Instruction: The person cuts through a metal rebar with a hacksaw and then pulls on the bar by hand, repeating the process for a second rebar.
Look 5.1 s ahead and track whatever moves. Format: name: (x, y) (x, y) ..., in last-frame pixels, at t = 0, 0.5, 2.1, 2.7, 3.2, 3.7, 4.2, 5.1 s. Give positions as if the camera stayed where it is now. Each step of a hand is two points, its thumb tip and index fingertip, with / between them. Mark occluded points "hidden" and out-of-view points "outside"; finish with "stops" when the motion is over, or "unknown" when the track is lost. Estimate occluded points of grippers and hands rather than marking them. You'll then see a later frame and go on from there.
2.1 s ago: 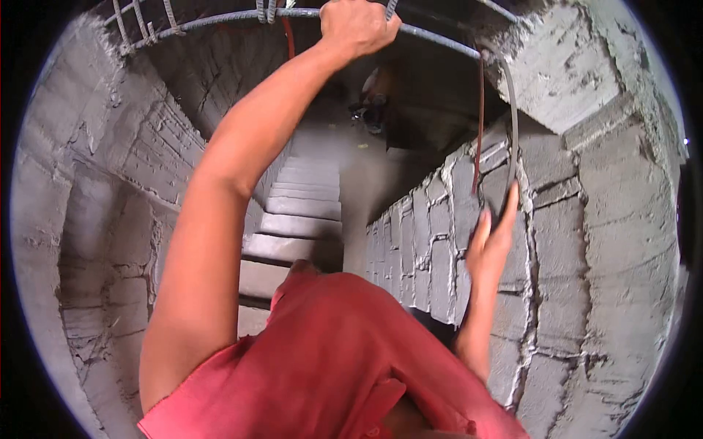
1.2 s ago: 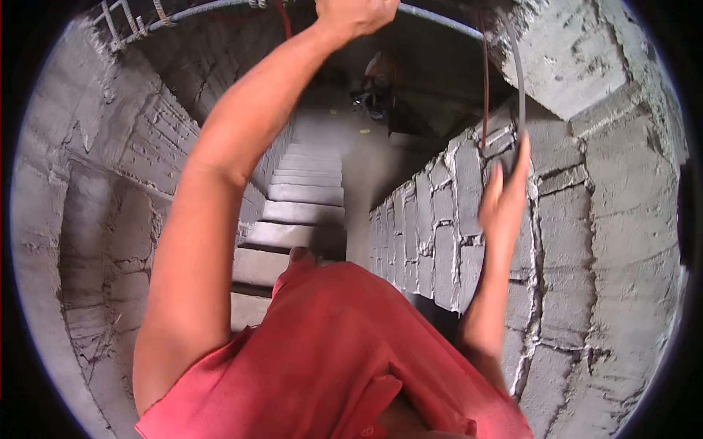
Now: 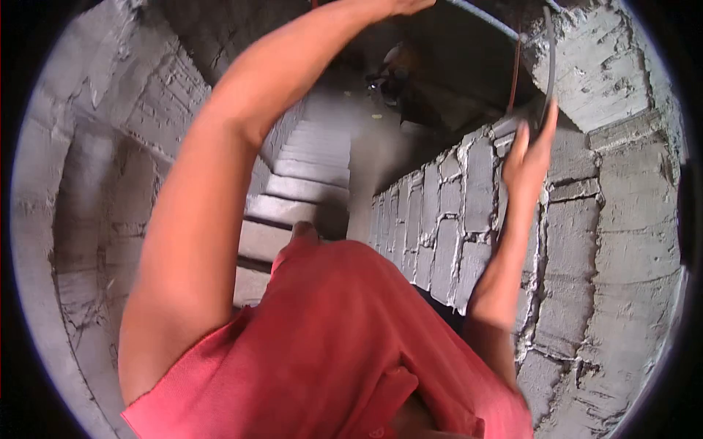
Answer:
hacksaw with metal frame and black handle: (533, 68) (532, 68) (534, 80) (533, 96) (536, 65) hidden hidden (519, 95)
right hand: (524, 135)/(554, 111) (520, 141)/(552, 119) (522, 155)/(552, 129) (521, 160)/(550, 136) (524, 125)/(553, 103) unknown

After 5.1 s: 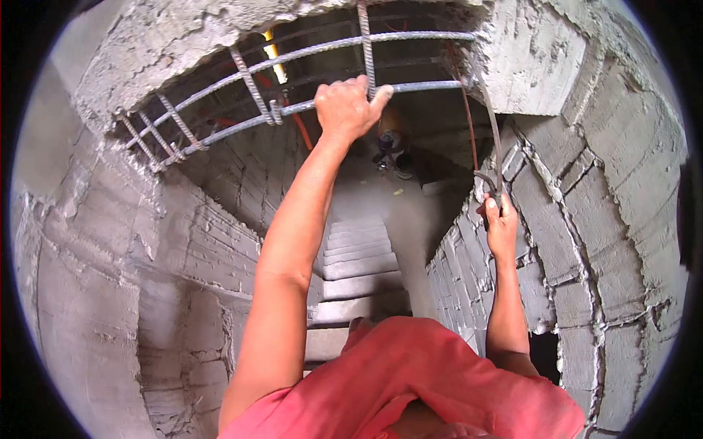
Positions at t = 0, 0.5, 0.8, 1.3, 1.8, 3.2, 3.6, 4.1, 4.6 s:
hacksaw with metal frame and black handle: (484, 134) (498, 130) (501, 116) (492, 126) (494, 116) (503, 154) (504, 167) (500, 118) (488, 101)
left hand: (388, 88)/(360, 92) (329, 122)/(334, 120) (298, 87)/(325, 90) (302, 83)/(332, 90) (317, 76)/(331, 92) (310, 81)/(329, 91) (315, 77)/(329, 86) (547, 175)/(530, 149) (523, 139)/(506, 135)
right hand: (487, 196)/(484, 197) (518, 203)/(534, 177) (536, 186)/(548, 157) (524, 201)/(532, 165) (515, 177)/(525, 138) (512, 241)/(531, 216) (515, 243)/(526, 218) (511, 197)/(511, 174) (506, 181)/(501, 182)

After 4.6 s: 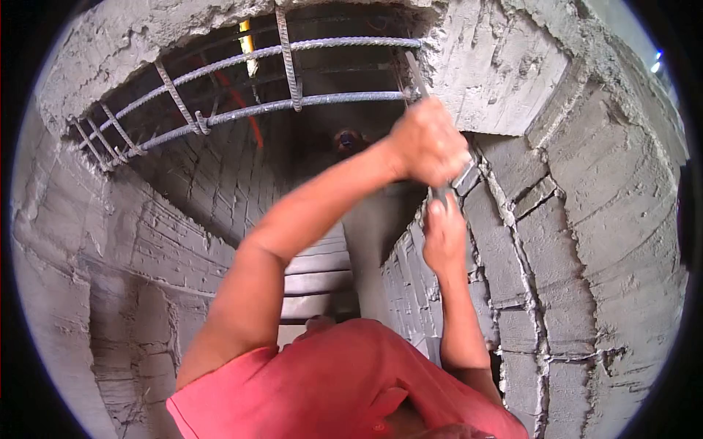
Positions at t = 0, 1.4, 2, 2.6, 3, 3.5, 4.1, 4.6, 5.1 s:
hacksaw with metal frame and black handle: (425, 119) (427, 154) (423, 136) (414, 121) (425, 125) (423, 125) (426, 142) (423, 115) (425, 148)
left hand: (460, 167)/(439, 161) (471, 197)/(449, 190) (463, 171)/(444, 162) (463, 163)/(443, 158) (467, 164)/(445, 160) (465, 158)/(449, 153) (471, 191)/(449, 186) (463, 152)/(442, 146) (468, 192)/(450, 187)
right hand: (434, 211)/(433, 209) (436, 234)/(437, 229) (432, 211)/(432, 211) (428, 203)/(432, 201) (434, 206)/(436, 197) (432, 198)/(435, 198) (436, 226)/(437, 223) (426, 192)/(434, 193) (432, 229)/(437, 227)

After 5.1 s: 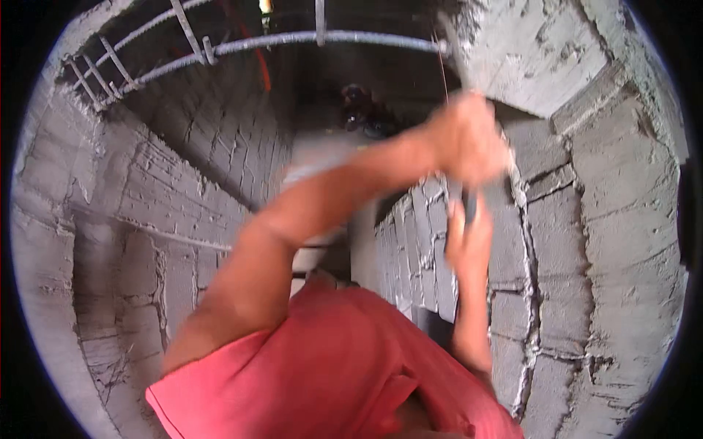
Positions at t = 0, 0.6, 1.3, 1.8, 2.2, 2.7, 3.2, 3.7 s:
hacksaw with metal frame and black handle: (458, 104) (461, 90) (463, 109) (462, 76) (462, 75) (461, 100) (464, 118) (460, 82)
left hand: (499, 159)/(480, 150) (504, 131)/(483, 124) (503, 168)/(485, 155) (506, 116)/(481, 107) (502, 118)/(483, 111) (503, 150)/(483, 141) (499, 170)/(480, 160) (503, 121)/(478, 115)
right hand: (453, 192)/(458, 191) (456, 176)/(458, 170) (458, 199)/(458, 197) (454, 154)/(458, 156) (454, 152)/(460, 155) (457, 187)/(461, 181) (456, 199)/(459, 197) (453, 159)/(457, 151)

